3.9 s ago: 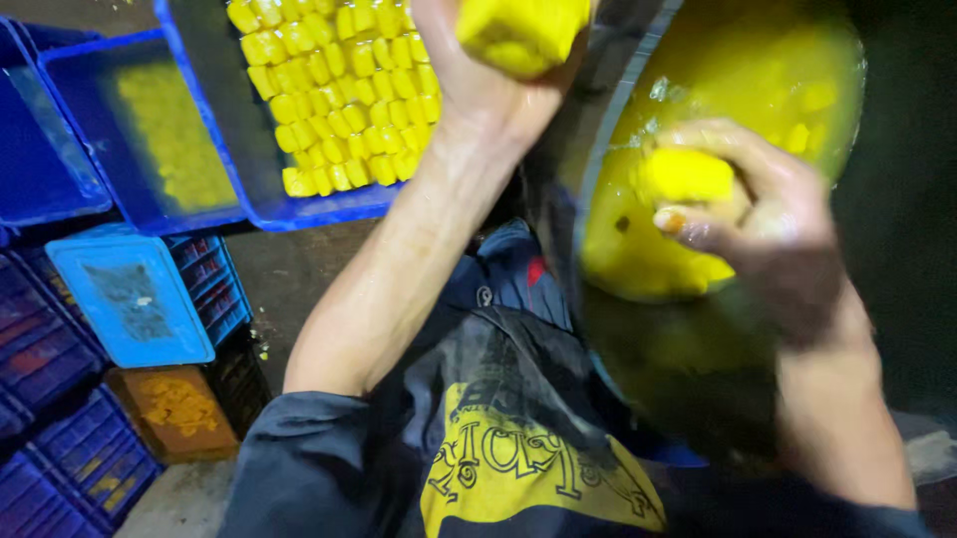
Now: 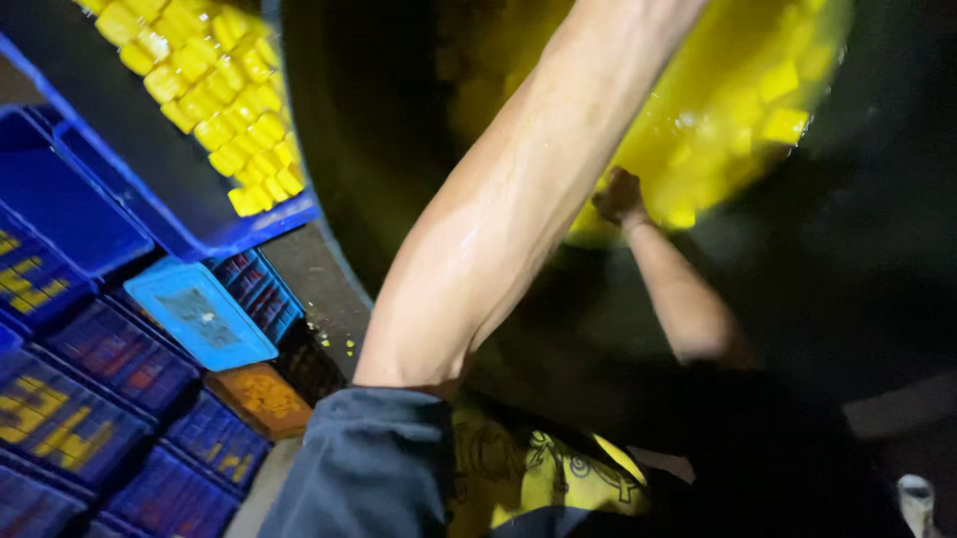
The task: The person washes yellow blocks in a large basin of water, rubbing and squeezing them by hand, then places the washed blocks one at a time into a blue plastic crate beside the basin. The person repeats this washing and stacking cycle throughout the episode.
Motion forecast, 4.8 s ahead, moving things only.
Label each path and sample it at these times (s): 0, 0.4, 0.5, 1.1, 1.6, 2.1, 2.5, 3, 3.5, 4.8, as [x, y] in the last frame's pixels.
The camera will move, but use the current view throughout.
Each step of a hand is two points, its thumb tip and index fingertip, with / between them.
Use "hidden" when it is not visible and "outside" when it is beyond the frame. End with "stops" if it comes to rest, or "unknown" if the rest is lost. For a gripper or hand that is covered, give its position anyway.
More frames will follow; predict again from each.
stack of yellow blocks: hidden outside [309, 42] [237, 126] hidden hidden hidden hidden hidden hidden
handful of yellow blocks: hidden [443, 172] [288, 245] hidden hidden hidden hidden hidden hidden hidden
right hand: [578, 183]/[595, 170] [423, 202]/[410, 127] [270, 260]/[255, 179] [231, 147]/[262, 107] [233, 208]/[235, 158] [638, 161]/[663, 133] [598, 172]/[612, 159] unknown

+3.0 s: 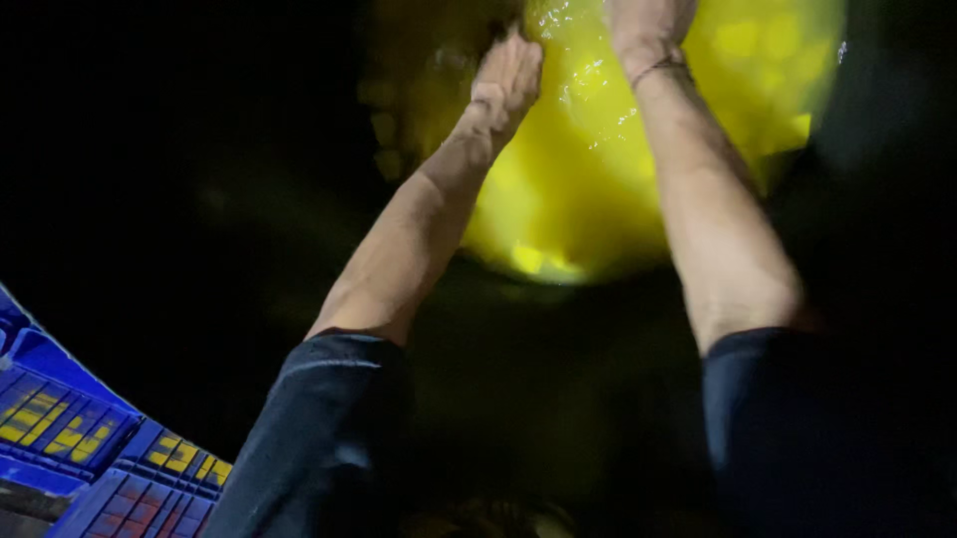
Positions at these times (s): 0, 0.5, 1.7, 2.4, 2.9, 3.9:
stack of yellow blocks: hidden [564, 58] hidden [188, 225] [203, 235] [305, 160]
left hand: [537, 48]/[527, 49] [551, 51]/[564, 4] unknown

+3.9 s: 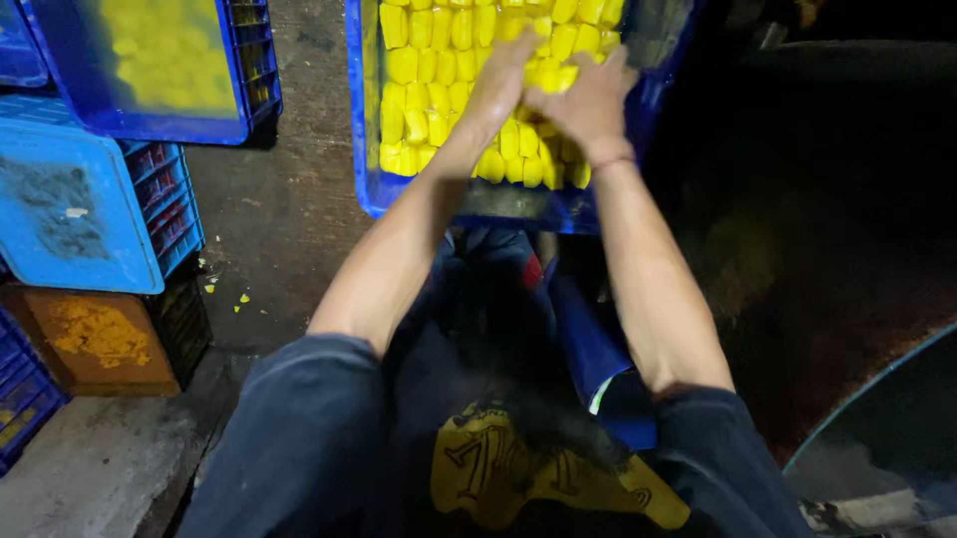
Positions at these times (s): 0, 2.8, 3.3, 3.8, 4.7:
stack of yellow blocks: hidden [785, 198] [803, 167] [839, 105] hidden
left hand: [546, 22]/[552, 17] [791, 162]/[793, 167] unknown
right hand: [534, 94]/[572, 56] [794, 201]/[811, 194] [686, 182]/[674, 182] [896, 342]/[921, 303] [408, 83]/[430, 37]

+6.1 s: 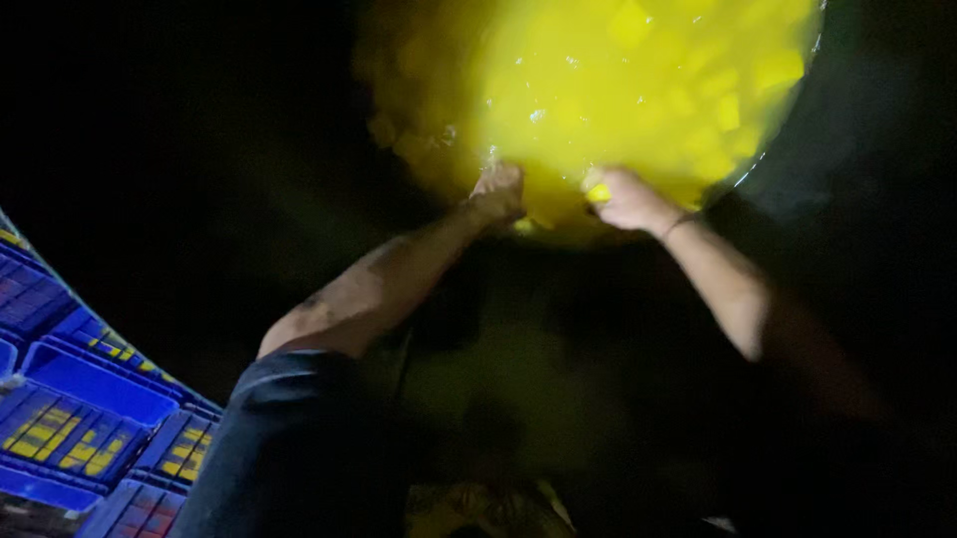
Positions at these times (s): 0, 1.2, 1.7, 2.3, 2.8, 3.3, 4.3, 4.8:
stack of yellow blocks: hidden [559, 57] [439, 90] [253, 142] [312, 170] [309, 122] hidden hidden
handful of yellow blocks: hidden hidden hidden [304, 335] [284, 198] hidden hidden hidden
left hand: [529, 186]/[523, 185] [538, 19]/[572, 16] unknown
right hand: [589, 197]/[583, 185] [550, 64]/[568, 36] [524, 169]/[522, 158] [300, 347]/[275, 292] [286, 222]/[273, 185] [283, 152]/[293, 99] [589, 190]/[591, 187] [625, 94]/[632, 71]

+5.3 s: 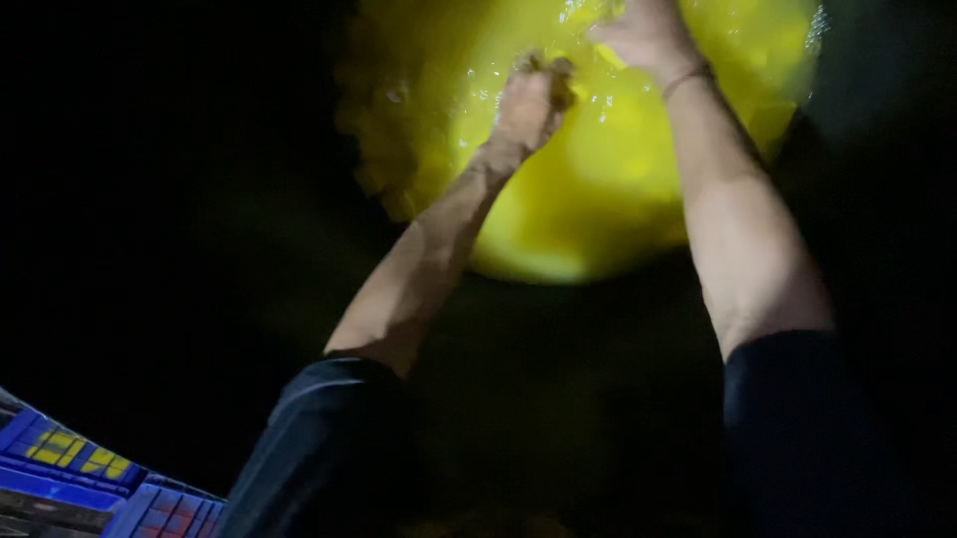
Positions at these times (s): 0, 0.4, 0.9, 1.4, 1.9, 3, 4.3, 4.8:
stack of yellow blocks: hidden [578, 100] [540, 71] [398, 193] [259, 312] hidden hidden hidden
handful of yellow blocks: hidden hidden hidden [464, 233] [240, 363] hidden hidden hidden
left hand: [562, 96]/[584, 53] [566, 63]/[580, 42] [517, 34]/[546, 12] unknown
right hand: [573, 31]/[582, 3] [569, 113]/[581, 84] [603, 65]/[626, 31] [468, 250]/[443, 199] [258, 378]/[189, 323] [542, 403]/[539, 340] unknown

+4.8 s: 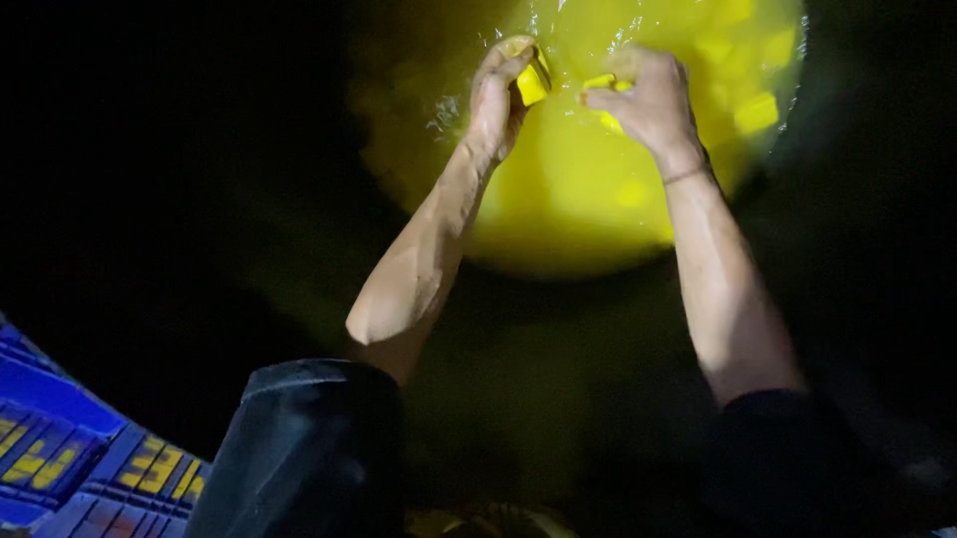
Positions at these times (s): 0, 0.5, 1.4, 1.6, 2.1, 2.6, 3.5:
stack of yellow blocks: [531, 78] [468, 89] hidden hidden [180, 199] [201, 185] hidden
handful of yellow blocks: hidden hidden hidden hidden [163, 449] [164, 203] hidden
left hand: [526, 38]/[537, 31] [454, 35]/[477, 19] unknown
right hand: [564, 68]/[582, 38] [510, 19]/outside [650, 58]/[671, 10] [631, 84]/[634, 42] [185, 465]/[111, 413] [149, 226]/[162, 185] [507, 450]/[505, 364]

